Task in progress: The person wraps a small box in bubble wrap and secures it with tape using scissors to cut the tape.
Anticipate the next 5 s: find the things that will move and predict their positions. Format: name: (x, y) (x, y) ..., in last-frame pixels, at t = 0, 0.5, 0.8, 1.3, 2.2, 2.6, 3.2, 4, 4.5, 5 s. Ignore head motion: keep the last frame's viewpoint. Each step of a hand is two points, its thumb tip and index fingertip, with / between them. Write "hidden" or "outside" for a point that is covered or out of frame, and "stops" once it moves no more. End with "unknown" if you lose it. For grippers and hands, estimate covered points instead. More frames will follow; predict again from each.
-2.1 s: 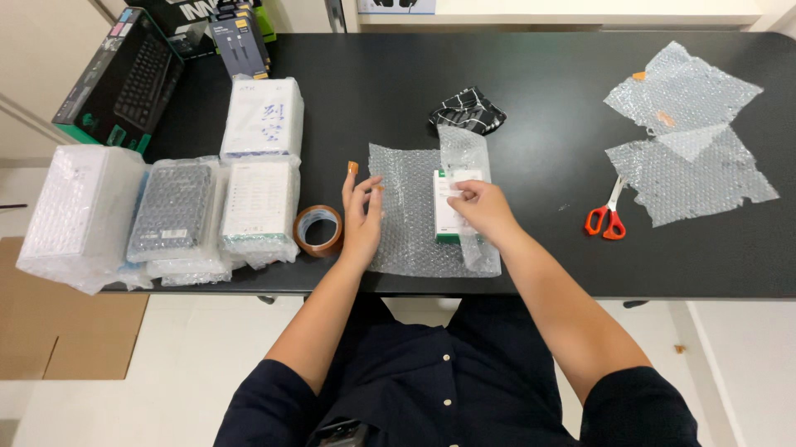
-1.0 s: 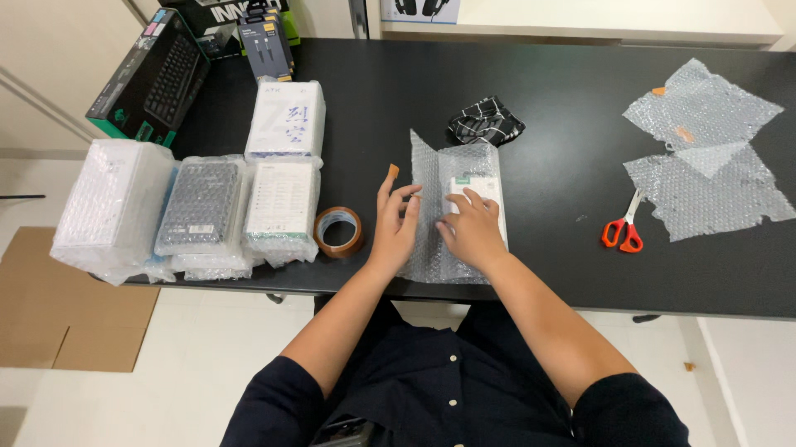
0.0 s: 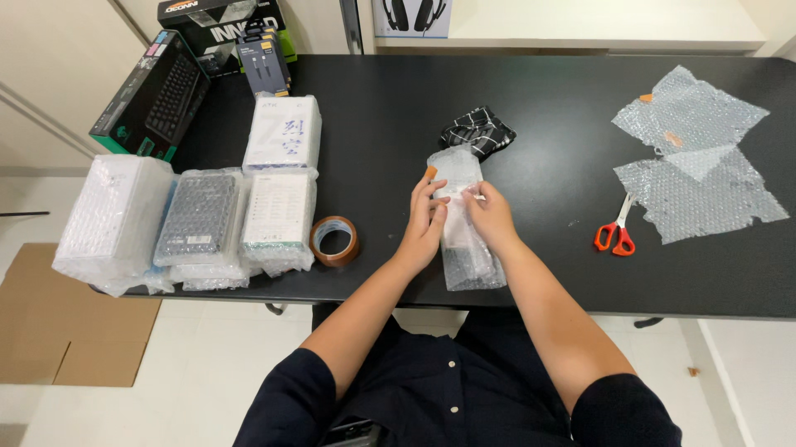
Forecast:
small piece of brown tape: (430, 171) (421, 182) (414, 186) (417, 184) (435, 186) (439, 187) (442, 192) (469, 194) (466, 191) (456, 187)
left hand: (441, 203)/(443, 182) (427, 210)/(431, 190) (410, 206)/(418, 189) (408, 203)/(421, 188) (435, 210)/(439, 191) (440, 213)/(443, 194) (447, 221)/(449, 200) (467, 216)/(470, 194) (466, 214)/(471, 195) (457, 219)/(461, 195)
right hand: (468, 196)/(466, 194) (450, 205)/(457, 195) (441, 224)/(449, 195) (438, 220)/(444, 199) (463, 214)/(460, 203) (457, 218)/(461, 205) (469, 197)/(476, 194) (480, 206)/(481, 202) (503, 207)/(505, 204) (482, 232)/(483, 223)

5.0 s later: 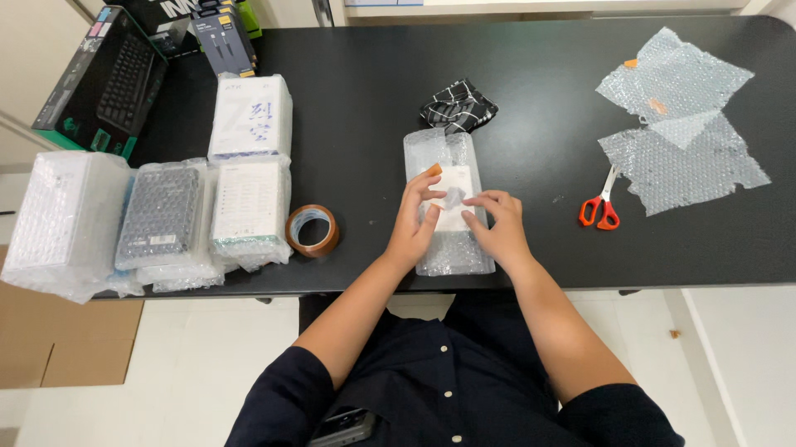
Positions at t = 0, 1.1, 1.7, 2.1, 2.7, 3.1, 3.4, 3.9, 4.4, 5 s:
bubble wrap sheet: (449, 202) (425, 206) (436, 205) (443, 202) (445, 200) (445, 199) (448, 197) (447, 200) stops
small piece of brown tape: (434, 170) (369, 184) (376, 168) (390, 157) (392, 155) (400, 153) (412, 155) (427, 162) (431, 163) (427, 157)
left hand: (437, 204)/(441, 178) (382, 214)/(384, 191) (387, 197)/(406, 199) (397, 185)/(411, 173) (401, 185)/(412, 171) (408, 183)/(421, 170) (418, 183)/(432, 167) (422, 188)/(434, 171) (427, 191)/(444, 173) (433, 189)/(446, 172)
right hand: (465, 214)/(465, 205) (422, 213)/(426, 187) (426, 201)/(423, 197) (430, 201)/(433, 195) (439, 196)/(437, 183) (439, 186)/(440, 191) (457, 178)/(447, 177) (455, 175)/(455, 158) (455, 181)/(466, 152) (464, 201)/(471, 185)

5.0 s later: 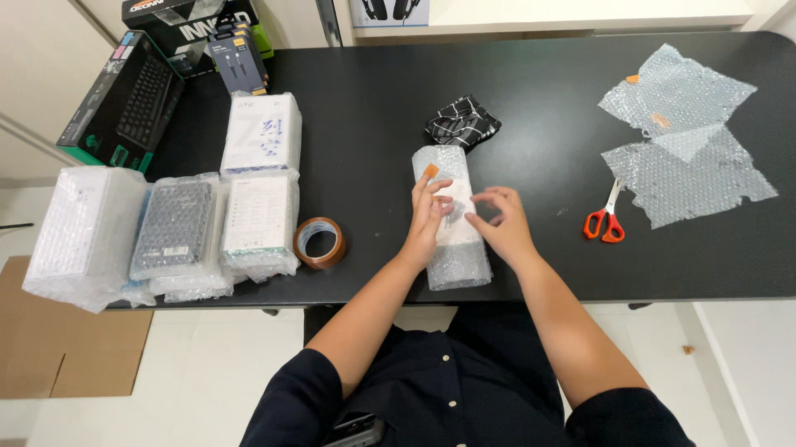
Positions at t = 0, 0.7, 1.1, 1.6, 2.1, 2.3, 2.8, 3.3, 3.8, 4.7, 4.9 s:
small piece of brown tape: (430, 170) (457, 183) (460, 189) (478, 203) (473, 206) stops
small piece of brown tape: hidden hidden hidden hidden (439, 204) (443, 202) (443, 202) (443, 198) (470, 209) (480, 291) (460, 298)
left hand: (437, 202)/(449, 185) (441, 205)/(442, 182) (443, 204)/(445, 182) (446, 205)/(449, 184) (448, 205)/(449, 184) (446, 205)/(447, 183) (445, 204)/(446, 182) (444, 201)/(445, 181) (463, 210)/(454, 193) (428, 287)/(444, 275) (429, 289)/(442, 274)
right hand: (468, 214)/(474, 198) (467, 190)/(469, 183) (471, 184)/(472, 181) (477, 201)/(484, 199) (469, 203)/(481, 200) (473, 200)/(482, 201) (478, 203)/(482, 204) (482, 209)/(487, 207) (472, 215)/(477, 202) (489, 289)/(491, 284) (463, 301)/(464, 296)

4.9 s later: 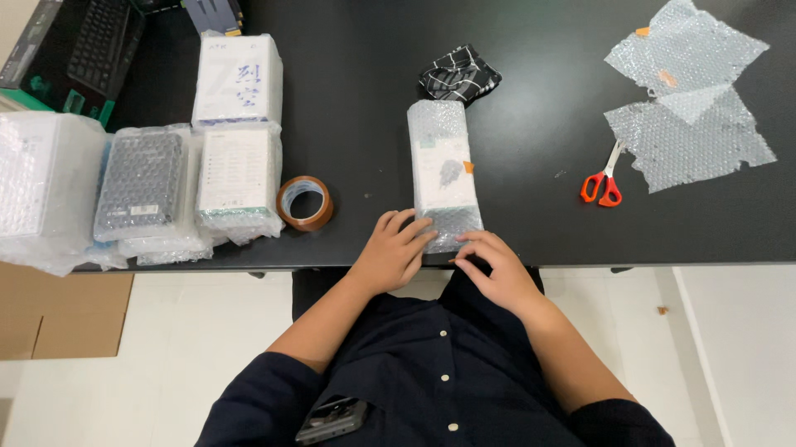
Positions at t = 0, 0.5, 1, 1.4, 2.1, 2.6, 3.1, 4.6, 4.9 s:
small piece of brown tape: (453, 261) (455, 250) (477, 242) (489, 226) (491, 228) (457, 267) (461, 235) (466, 211) (459, 222)
left hand: (420, 251)/(434, 236) (444, 245)/(436, 226) (451, 253)/(437, 227) (452, 254)/(439, 224) (452, 227)/(445, 223) (454, 216)/(447, 214) (453, 218)/(449, 207) (443, 210)/(447, 209) (443, 211)/(447, 209)
right hand: (456, 264)/(458, 259) (460, 250)/(462, 247) (486, 236)/(484, 239) (492, 220)/(491, 225) (500, 224)/(496, 228) (461, 268)/(459, 264) (465, 237)/(466, 234) (473, 213)/(471, 207) (463, 220)/(463, 212)

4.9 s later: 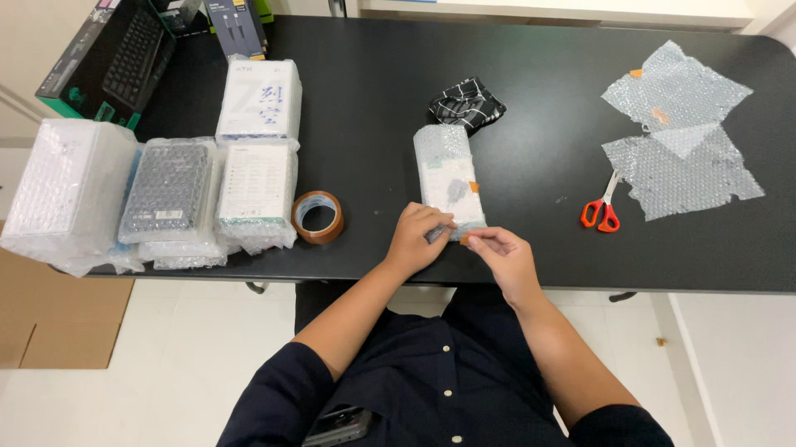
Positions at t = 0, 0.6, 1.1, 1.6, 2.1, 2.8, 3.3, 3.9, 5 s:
left hand: (450, 229)/(454, 227) (449, 229)/(454, 227) (451, 230)/(447, 217) (451, 230)/(455, 222) (452, 230)/(449, 218) (452, 230)/(450, 218) (451, 230)/(450, 217) (449, 230)/(457, 226) (448, 232)/(442, 213)
right hand: (470, 237)/(470, 230) (480, 237)/(477, 229) (467, 237)/(472, 216) (465, 235)/(456, 222) (465, 235)/(462, 228) (463, 226)/(463, 214) (468, 225)/(471, 216) (469, 222)/(473, 217) (496, 220)/(495, 208)

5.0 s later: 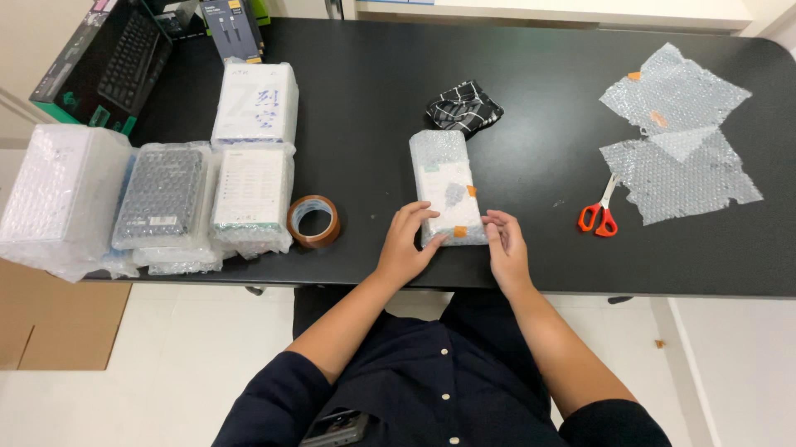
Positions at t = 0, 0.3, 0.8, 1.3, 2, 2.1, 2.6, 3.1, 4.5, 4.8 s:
brown tape roll: (313, 221) (313, 221) (321, 211) (403, 197) (418, 206) (417, 205) (415, 210) (413, 217) (436, 259) (439, 269)
left hand: (444, 236)/(438, 218) (414, 233)/(403, 212) (347, 220)/(333, 218) (422, 219)/(410, 214) (437, 233)/(422, 227) (436, 235)/(421, 229) (434, 237)/(422, 230) (434, 238)/(422, 233) (445, 258)/(429, 238) (452, 266)/(441, 248)
right hand: (492, 225)/(492, 212) (503, 226)/(503, 211) (508, 224)/(504, 214) (449, 224)/(451, 208) (429, 215)/(432, 206) (432, 216)/(434, 209) (438, 213)/(442, 218) (441, 225)/(447, 230) (444, 230)/(452, 226) (445, 234)/(452, 228)

